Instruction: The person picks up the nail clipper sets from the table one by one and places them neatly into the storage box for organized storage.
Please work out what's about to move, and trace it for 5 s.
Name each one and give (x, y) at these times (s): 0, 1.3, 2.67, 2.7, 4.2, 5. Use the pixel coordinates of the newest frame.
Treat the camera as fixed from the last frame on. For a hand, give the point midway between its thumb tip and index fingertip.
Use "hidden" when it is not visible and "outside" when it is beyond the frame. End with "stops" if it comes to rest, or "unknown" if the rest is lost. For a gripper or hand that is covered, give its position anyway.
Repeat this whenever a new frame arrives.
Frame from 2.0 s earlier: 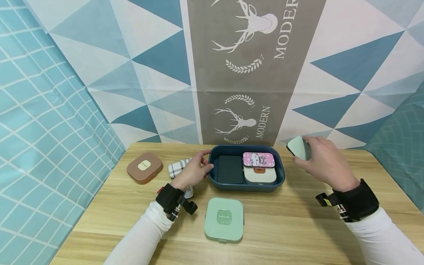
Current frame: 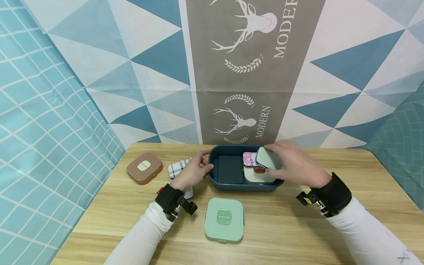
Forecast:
pale green rectangular nail clipper case: (269, 158) (260, 169) (259, 175) stops
right hand: (264, 159) (253, 171) (252, 177) (252, 177) (254, 178) (253, 171)

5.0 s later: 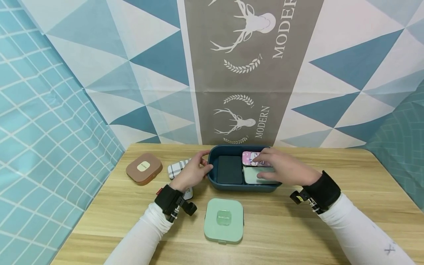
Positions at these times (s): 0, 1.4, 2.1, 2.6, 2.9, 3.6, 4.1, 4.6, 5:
right hand: (253, 171) (270, 152) (281, 151) (281, 156) (280, 158) stops

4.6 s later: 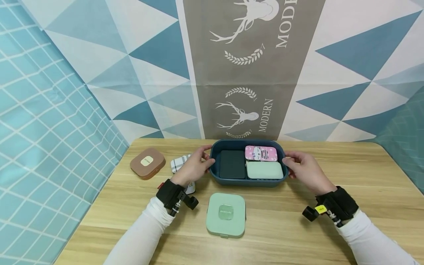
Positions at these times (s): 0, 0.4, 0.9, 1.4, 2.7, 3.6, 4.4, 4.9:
left hand: (209, 153) (207, 151) (205, 147) (209, 148) (230, 187) (240, 217) (235, 223) (234, 222)

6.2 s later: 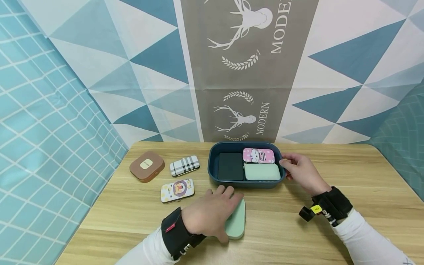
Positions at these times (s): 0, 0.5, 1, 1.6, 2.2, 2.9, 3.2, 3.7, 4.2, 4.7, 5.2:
mint green square nail clipper case: (226, 216) (226, 216) (225, 213) (224, 209) (222, 201) (222, 190) (223, 185) (223, 176) (225, 169) (227, 164) (228, 162)
left hand: (233, 222) (234, 220) (232, 217) (231, 211) (228, 202) (227, 190) (227, 185) (228, 176) (228, 169) (230, 163) (232, 160)

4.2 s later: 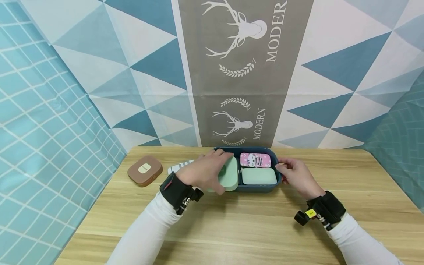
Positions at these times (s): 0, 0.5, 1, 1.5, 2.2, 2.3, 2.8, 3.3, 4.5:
left hand: (225, 173) (227, 167) (229, 164) stops

